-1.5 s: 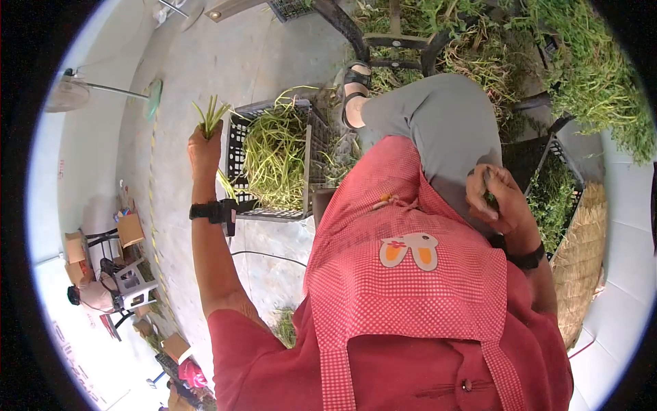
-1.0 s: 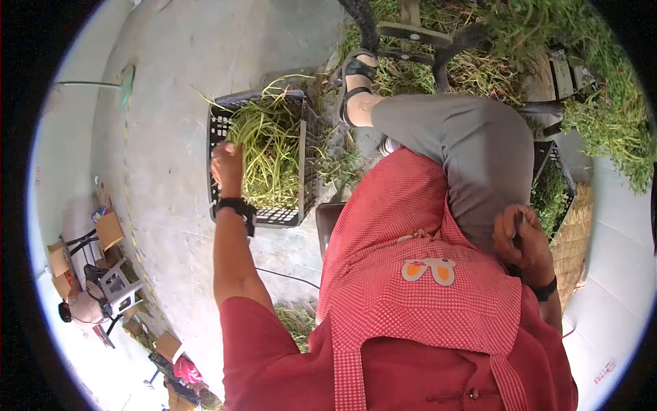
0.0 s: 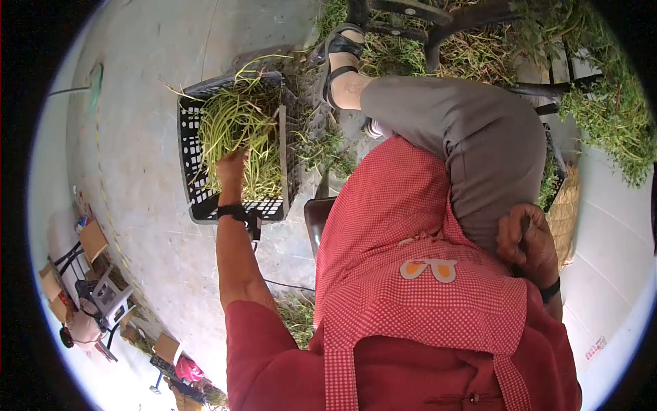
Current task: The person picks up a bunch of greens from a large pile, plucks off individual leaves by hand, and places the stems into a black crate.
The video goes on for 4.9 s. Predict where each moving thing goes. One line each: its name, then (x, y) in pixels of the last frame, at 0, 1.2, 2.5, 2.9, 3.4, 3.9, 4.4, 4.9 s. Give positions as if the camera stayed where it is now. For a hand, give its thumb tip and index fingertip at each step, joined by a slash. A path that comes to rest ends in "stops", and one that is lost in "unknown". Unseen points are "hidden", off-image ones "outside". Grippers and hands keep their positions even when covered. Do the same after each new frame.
left hand: (248, 152)/(247, 153) (310, 195)/(306, 200) (299, 177)/(304, 182) (277, 195)/(277, 202) (280, 195)/(279, 191) (255, 214)/(253, 207) (210, 193)/(199, 185) (248, 196)/(236, 189)

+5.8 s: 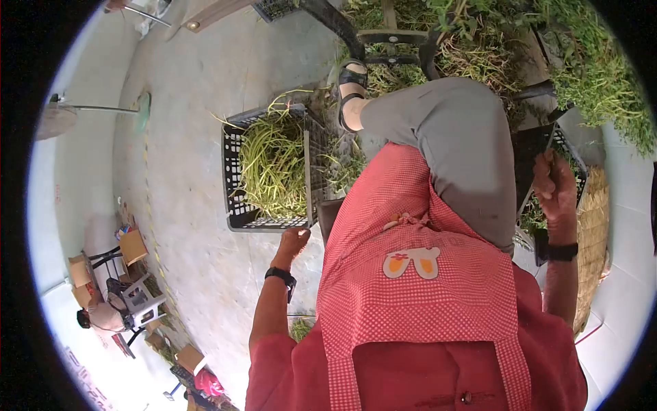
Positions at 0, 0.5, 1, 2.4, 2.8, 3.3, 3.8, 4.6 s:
small knife: (548, 147) (586, 204) hidden outside outside hidden hidden hidden
single curved green stem: hidden hidden hidden hidden hidden outside (559, 35) (532, 109)
left hand: (309, 231)/(306, 229) (308, 211)/(303, 208) (321, 211)/(316, 207) (380, 201)/(379, 190) (378, 199)/(377, 187) (378, 199)/(376, 190) (398, 164)/(394, 153) (534, 108)/(529, 109)
right hand: (558, 154)/(550, 160) (590, 191)/(587, 194) (578, 207)/(586, 199) outside outside outside (561, 56)/(551, 63) (543, 135)/(534, 145)

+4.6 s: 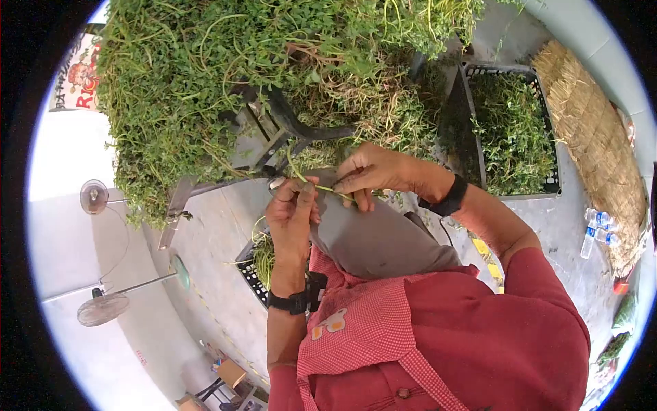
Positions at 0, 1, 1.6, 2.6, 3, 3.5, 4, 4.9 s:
single curved green stem: (311, 185) (324, 170) (311, 171) (311, 182) (312, 186) (324, 188) (290, 192) hidden
left hand: (308, 185)/(315, 182) (313, 162)/(321, 160) (310, 171)/(316, 167) (309, 179)/(316, 175) (304, 181)/(312, 176) (324, 185)/(330, 185) (281, 193)/(287, 186) (259, 277)/(255, 275)
right hand: (339, 191)/(348, 199) (386, 165)/(377, 166) (367, 197)/(355, 188) (365, 182)/(363, 186) (374, 179)/(369, 186) (372, 178)/(374, 186) (508, 112)/(519, 93) (308, 37)/(327, 45)

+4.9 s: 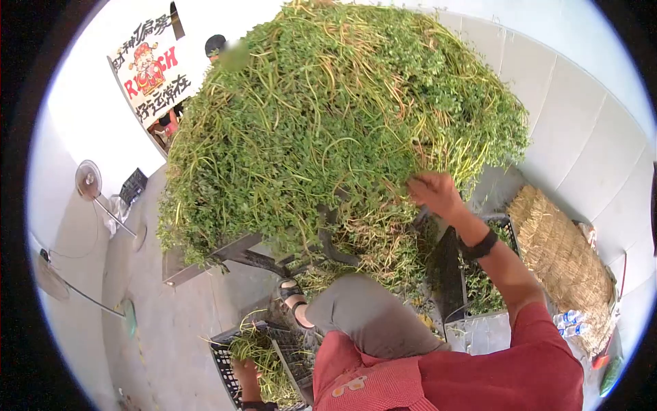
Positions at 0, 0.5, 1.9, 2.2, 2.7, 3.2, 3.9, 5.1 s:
bunch of long branching greens: hidden hidden (348, 121) (348, 121) (348, 121) (359, 157) (375, 165) (333, 241)
left hand: (249, 359)/(243, 356) (338, 349)/(327, 330) (342, 348)/(328, 332) (338, 349)/(327, 335) (339, 350)/(326, 332) (338, 351)/(327, 335) (338, 345)/(328, 334) (315, 248)/(326, 247)
right hand: (412, 183)/(416, 190) (274, 100)/(286, 106) (366, 109)/(367, 114) (370, 108)/(377, 103) (390, 162)/(382, 156) (401, 175)/(386, 165) (380, 177)/(384, 188) (353, 168)/(358, 146)

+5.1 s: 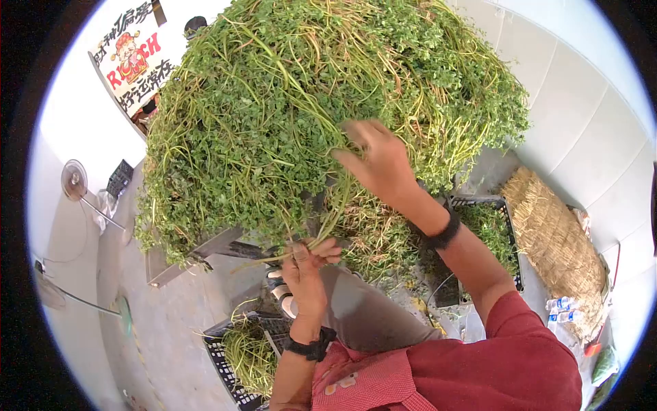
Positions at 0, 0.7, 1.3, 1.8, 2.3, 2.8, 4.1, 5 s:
small knife: hidden hidden (325, 338) (347, 337) (338, 344) (349, 303) (311, 341) (349, 345)
bunch of long branching greens: (320, 234) (313, 330) (326, 345) (318, 347) (322, 341) (327, 344) (320, 345) (314, 349)
left hand: (300, 245)/(313, 241) (293, 324)/(303, 323) (312, 344)/(318, 336) (283, 341)/(295, 337) (288, 339)/(297, 336) (279, 344)/(289, 338) (283, 340)/(294, 335) (274, 347)/(287, 341)
right hand: (341, 153)/(346, 127) (314, 291)/(310, 276) (331, 342)/(332, 343) (351, 347)/(351, 344) (334, 353)/(334, 343) (351, 317)/(351, 318) (332, 338)/(319, 341) (345, 353)/(331, 345)

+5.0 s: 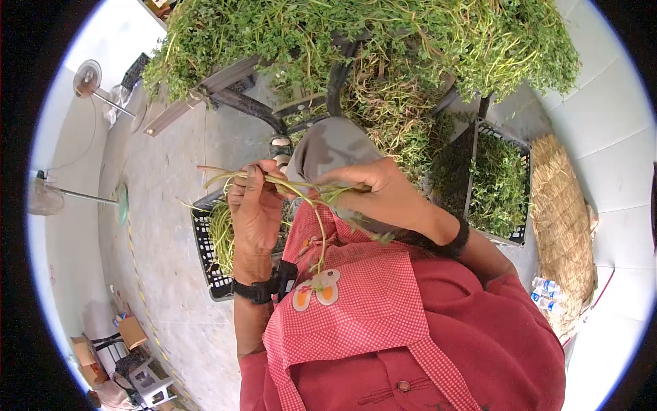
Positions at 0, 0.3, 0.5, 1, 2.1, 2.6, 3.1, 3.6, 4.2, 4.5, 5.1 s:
small knife: (344, 188) (333, 197) (343, 183) (341, 187) (371, 175) (363, 162) (355, 146) (351, 154) (347, 163) (344, 168) (308, 208)
bunch of long branching greens: (300, 188) (296, 186) (299, 186) (292, 177) (295, 171) (294, 170) (302, 158) (299, 162) (274, 164) (275, 168) (205, 198)
handful of leafy sprigs: hidden hidden hidden hidden hidden hidden hidden hidden (365, 202) (369, 194) (304, 208)
left hand: (253, 169)/(271, 166) (252, 168)/(271, 164) (254, 168)/(273, 162) (247, 169)/(264, 165) (239, 169)/(250, 162) (243, 172)/(263, 162) (227, 164)/(245, 156) (245, 164)/(265, 156) (238, 170)/(253, 160) (238, 168)/(258, 162) (182, 198)/(197, 188)
right hand: (336, 198)/(323, 184) (334, 206)/(319, 193) (330, 196)/(324, 199) (339, 195)/(332, 204) (356, 187)/(355, 180) (382, 142)/(388, 137) (362, 159)/(363, 158) (337, 162)/(336, 171) (342, 173)/(334, 186) (341, 170)/(336, 183) (305, 221)/(311, 213)

